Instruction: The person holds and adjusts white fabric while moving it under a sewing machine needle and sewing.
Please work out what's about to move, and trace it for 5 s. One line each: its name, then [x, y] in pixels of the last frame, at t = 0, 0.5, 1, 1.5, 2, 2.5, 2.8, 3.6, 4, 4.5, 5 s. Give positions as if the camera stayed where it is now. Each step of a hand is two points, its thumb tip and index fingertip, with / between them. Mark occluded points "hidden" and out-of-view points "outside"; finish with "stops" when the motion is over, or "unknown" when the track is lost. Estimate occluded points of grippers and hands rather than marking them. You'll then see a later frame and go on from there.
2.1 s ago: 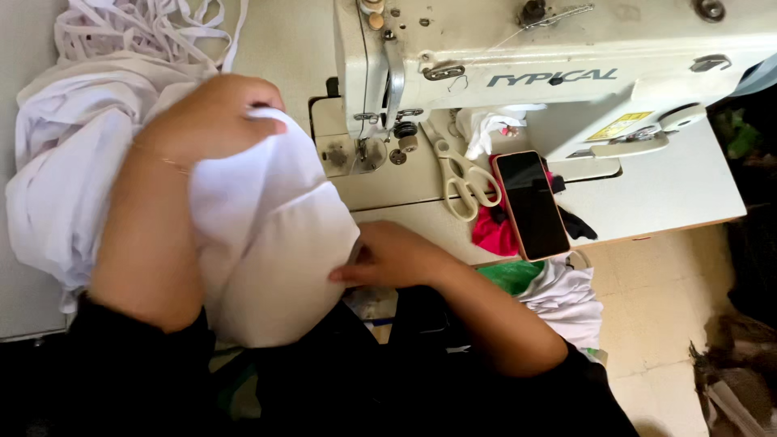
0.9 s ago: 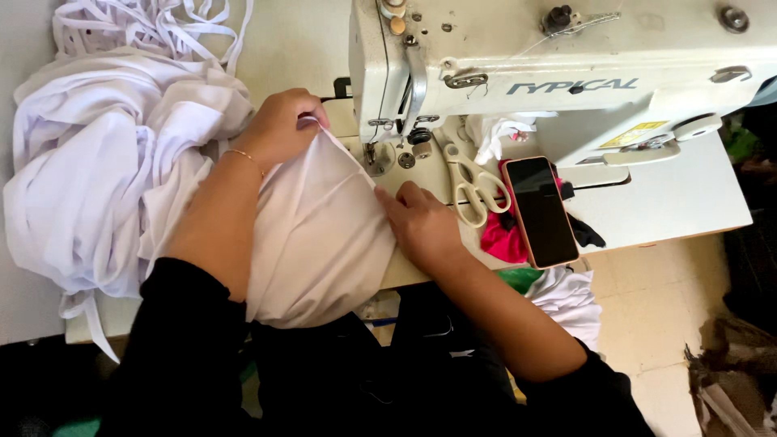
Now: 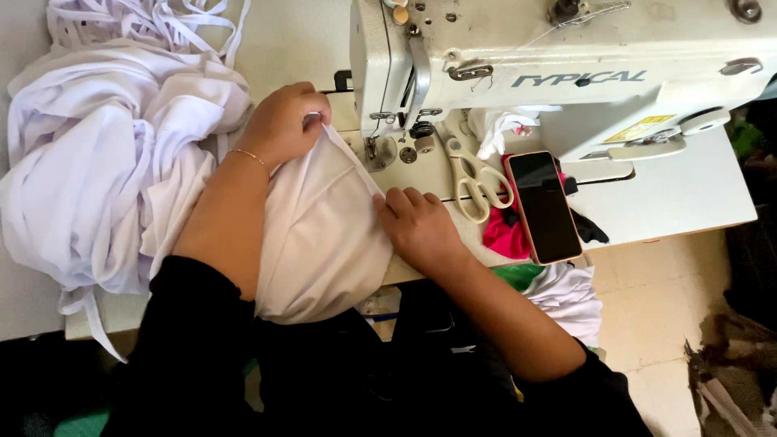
white fabric piece: [316, 228] [314, 234] [315, 237] [314, 238] [310, 236] [316, 232] [318, 234] [315, 234] [315, 232] [310, 234] [275, 226]
left hand: [315, 122]/[318, 125] [345, 147]/[322, 132] [345, 154]/[340, 147] [338, 165]/[334, 152] [336, 161]/[331, 159] [349, 152]/[343, 152] [347, 151]/[342, 152] [348, 148]/[345, 155] [359, 141]/[345, 156] [353, 143]/[343, 158] [364, 200]/[345, 155]
right hand: [382, 211]/[380, 206] [378, 198]/[385, 202] [379, 202]/[387, 199] [381, 201]/[390, 197] [380, 202]/[392, 200] [385, 199]/[397, 195] [390, 201]/[389, 185] [391, 209]/[377, 193] stops

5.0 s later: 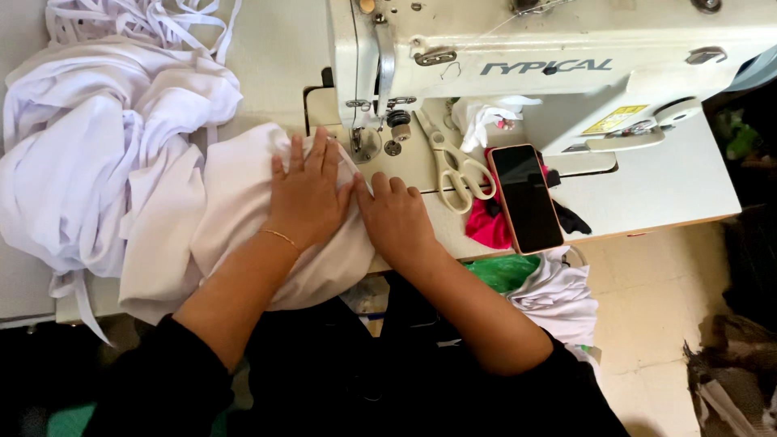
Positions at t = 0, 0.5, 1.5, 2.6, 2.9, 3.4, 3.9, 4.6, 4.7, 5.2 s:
white fabric piece: [261, 212] [288, 214] [296, 211] [294, 215] [287, 204] [298, 198] stops
left hand: [349, 188]/[331, 145] [343, 151]/[341, 141] [336, 129]/[340, 134] [344, 153]/[343, 139] [359, 168]/[342, 128] [362, 164]/[348, 126] [361, 162]/[349, 125] [364, 160]/[346, 121] stops
right hand: [372, 198]/[359, 179] [375, 196]/[362, 177] [379, 193]/[364, 171] [379, 192]/[365, 172] [376, 193]/[363, 172] [372, 187]/[367, 168] [367, 191]/[366, 163] stops

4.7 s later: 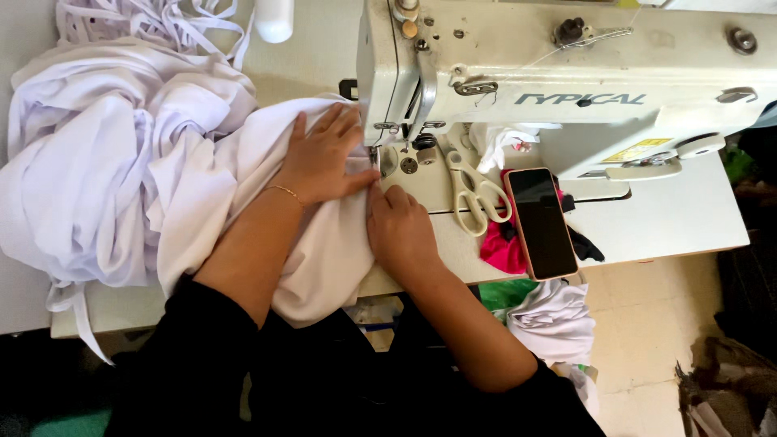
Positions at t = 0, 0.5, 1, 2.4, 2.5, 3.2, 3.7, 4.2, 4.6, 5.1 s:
white fabric piece: [310, 212] [309, 214] [310, 213] [309, 213] [309, 213] [310, 214] [306, 220] [308, 222] [300, 184] [286, 217]
left hand: [377, 176]/[361, 136] [379, 176]/[362, 136] [378, 174]/[360, 134] [379, 173]/[361, 136] [378, 173]/[361, 135] [374, 175]/[368, 126] [372, 174]/[364, 124] [284, 181]/[301, 142] [380, 198]/[338, 220] [370, 235]/[358, 199]
right hand: [377, 212]/[374, 184] [378, 211]/[375, 184] [377, 211]/[376, 183] [377, 207]/[374, 184] [377, 207]/[374, 184] [379, 207]/[376, 185] [379, 200]/[385, 203] [354, 254]/[354, 252] [318, 335]/[310, 315] [301, 426]/[268, 369]

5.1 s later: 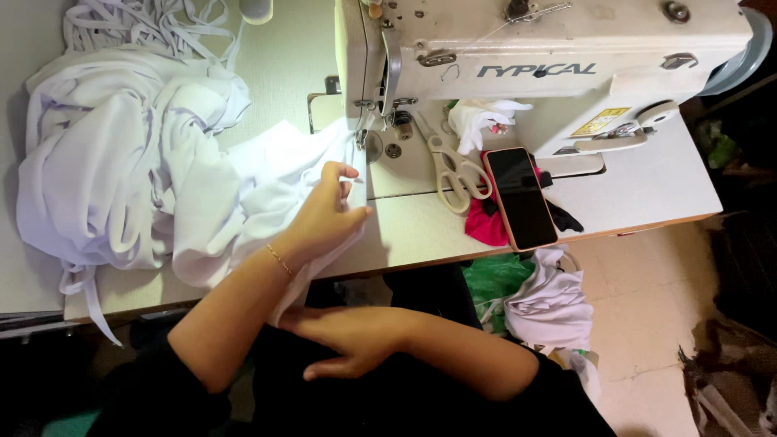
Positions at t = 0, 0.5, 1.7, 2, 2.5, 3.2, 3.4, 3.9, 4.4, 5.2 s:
white fabric piece: [282, 194] [296, 208] [293, 205] [291, 206] [303, 217] [321, 234] [312, 230] [310, 231] [312, 231] [288, 223]
left hand: [361, 213]/[349, 181] [383, 272]/[378, 264] [377, 244]/[376, 241] [376, 236]/[374, 227] [371, 253]/[363, 239] [295, 212]/[295, 201] [390, 273]/[362, 268] [391, 295]/[376, 280] [405, 317]/[388, 305] [363, 236]/[372, 212]
right hand: [303, 376]/[271, 329] [383, 225]/[381, 220] [411, 211]/[385, 224] [354, 297]/[359, 256] [405, 298]/[398, 304] [351, 375]/[365, 370] [348, 403]/[358, 394] [422, 293]/[406, 308] [385, 257]/[388, 246] [383, 261]/[380, 240]

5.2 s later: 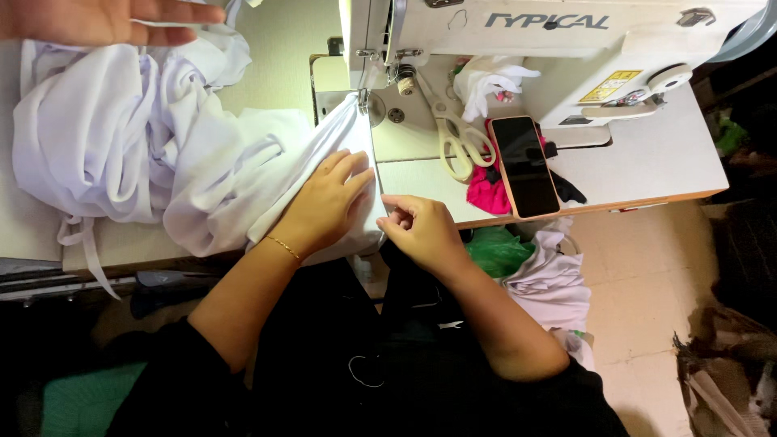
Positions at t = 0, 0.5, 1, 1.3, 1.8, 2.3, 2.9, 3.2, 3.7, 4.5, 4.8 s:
white fabric piece: [289, 180] [288, 179] [289, 178] [288, 178] [291, 178] [287, 179] [293, 178] [299, 180] [309, 192] [316, 209] [316, 210]
left hand: [365, 197]/[374, 172] [368, 212]/[369, 197] [368, 215]/[368, 193] [368, 213]/[373, 186] [366, 217]/[368, 185] [372, 205]/[372, 166] [371, 212]/[387, 200] [367, 212]/[384, 193] [376, 236]/[373, 230] [405, 340]/[393, 343] [406, 351]/[411, 351]
right hand: [383, 222]/[381, 201] [391, 223]/[386, 205] [388, 221]/[391, 217] [389, 223]/[386, 209] [385, 222]/[381, 210] [394, 227]/[389, 203] [378, 266]/[402, 261] [391, 257]/[385, 257] [365, 314]/[360, 318] [406, 277]/[412, 278] [396, 290]/[409, 285]

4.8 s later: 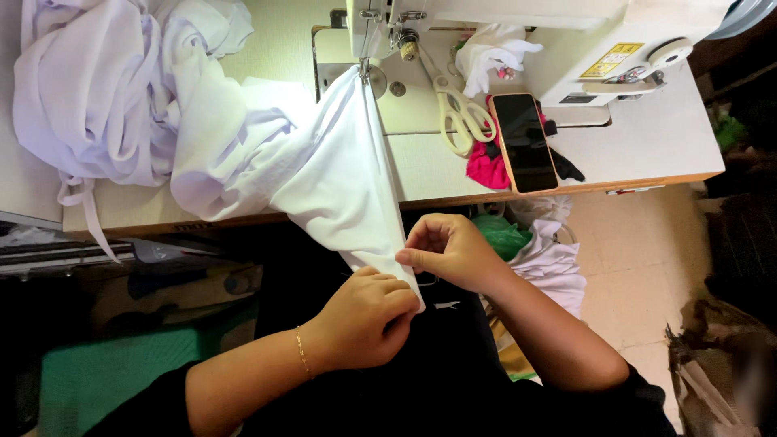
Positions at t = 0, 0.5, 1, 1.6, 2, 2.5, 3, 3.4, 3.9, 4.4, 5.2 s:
white fabric piece: [319, 176] [321, 175] [307, 170] [301, 169] [301, 165] [303, 164] [315, 166] [316, 163] [305, 151] [304, 145] [300, 142]
left hand: [406, 317]/[412, 317] [400, 323]/[397, 323] [375, 157]/[378, 134] [353, 190]/[381, 168] [356, 191]/[370, 174] [374, 187]/[369, 174] [390, 267]/[393, 237] [389, 248]/[390, 250] [385, 214]/[381, 156] [376, 207]/[373, 161] [369, 216]/[378, 180]
right hand: [397, 258]/[410, 254] [393, 270]/[408, 266] [403, 268]/[408, 262] [408, 272]/[399, 241] [402, 270]/[394, 249] [405, 272]/[395, 247] [405, 264]/[399, 269] [404, 248]/[410, 249] [394, 235]/[381, 223] [378, 232]/[371, 224] [382, 229]/[370, 212]

